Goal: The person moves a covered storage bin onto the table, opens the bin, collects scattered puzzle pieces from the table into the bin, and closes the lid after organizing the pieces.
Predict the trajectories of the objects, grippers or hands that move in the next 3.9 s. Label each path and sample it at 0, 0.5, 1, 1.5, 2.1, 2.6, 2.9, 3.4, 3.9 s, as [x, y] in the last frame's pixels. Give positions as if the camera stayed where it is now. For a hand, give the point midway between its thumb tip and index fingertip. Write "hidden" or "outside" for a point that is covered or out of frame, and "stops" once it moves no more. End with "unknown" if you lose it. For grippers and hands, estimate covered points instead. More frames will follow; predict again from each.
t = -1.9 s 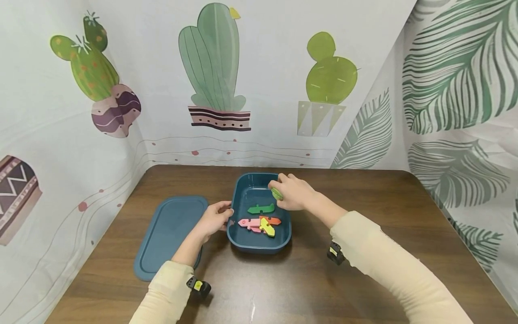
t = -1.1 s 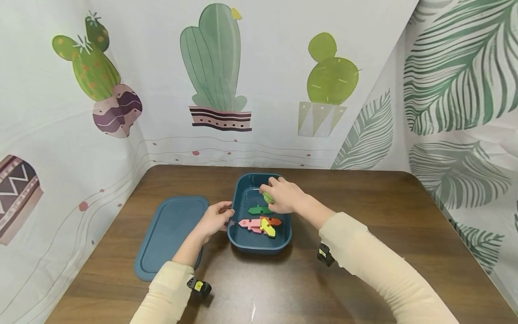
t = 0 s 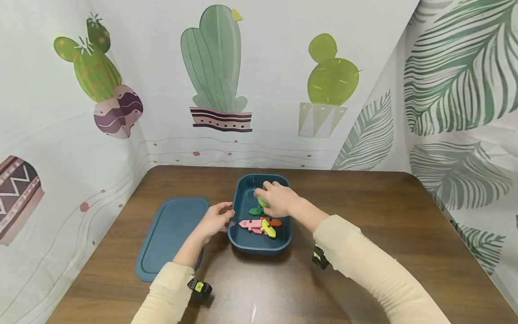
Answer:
left hand: [236, 209] [236, 209] [236, 209] [236, 209] [236, 208] [229, 203] [222, 200] [206, 198] [186, 201]
right hand: [260, 203] [259, 202] [257, 199] [258, 194] [259, 193] [255, 194] [250, 195] [241, 196] [227, 202]

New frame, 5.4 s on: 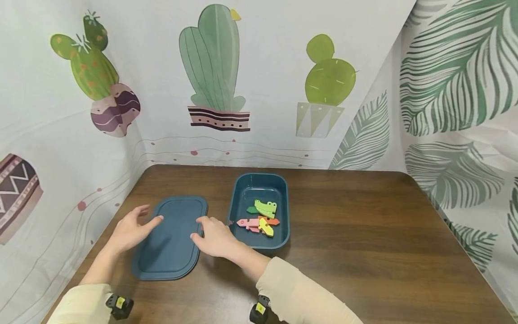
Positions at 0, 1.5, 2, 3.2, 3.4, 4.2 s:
dark teal bin lid: [172, 237] [172, 237] [171, 236] [171, 236] [169, 234] [165, 224]
left hand: [154, 211] [148, 229] [150, 231] [144, 231] [142, 231] [136, 223]

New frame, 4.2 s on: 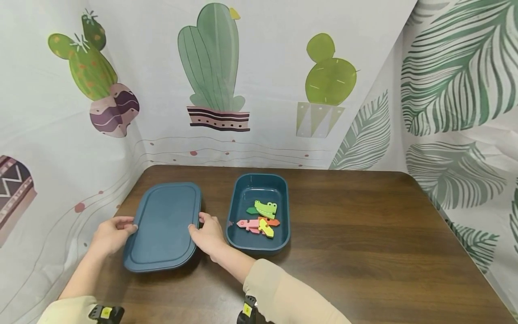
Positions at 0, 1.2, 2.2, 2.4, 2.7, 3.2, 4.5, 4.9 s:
dark teal bin lid: [164, 225] [179, 208] [200, 203] [205, 203] [212, 202] [224, 201] [253, 204] [257, 206]
left hand: [135, 224] [149, 205] [172, 199] [176, 199] [185, 199] [197, 198] [227, 200] [231, 203]
right hand: [196, 220] [215, 204] [234, 199] [238, 199] [245, 198] [256, 197] [285, 203] [288, 206]

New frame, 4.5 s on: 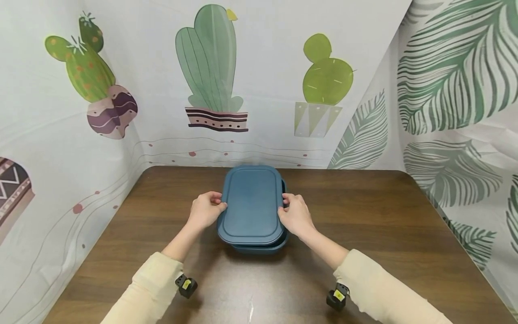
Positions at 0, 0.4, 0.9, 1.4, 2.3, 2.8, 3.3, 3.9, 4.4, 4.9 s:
left hand: [225, 201] [229, 203] [232, 204] [233, 204] [232, 206] [233, 206] [233, 206] [237, 216] [238, 221] [238, 222]
right hand: [283, 202] [287, 205] [289, 207] [289, 208] [289, 210] [289, 209] [287, 211] [282, 220] [280, 225] [279, 226]

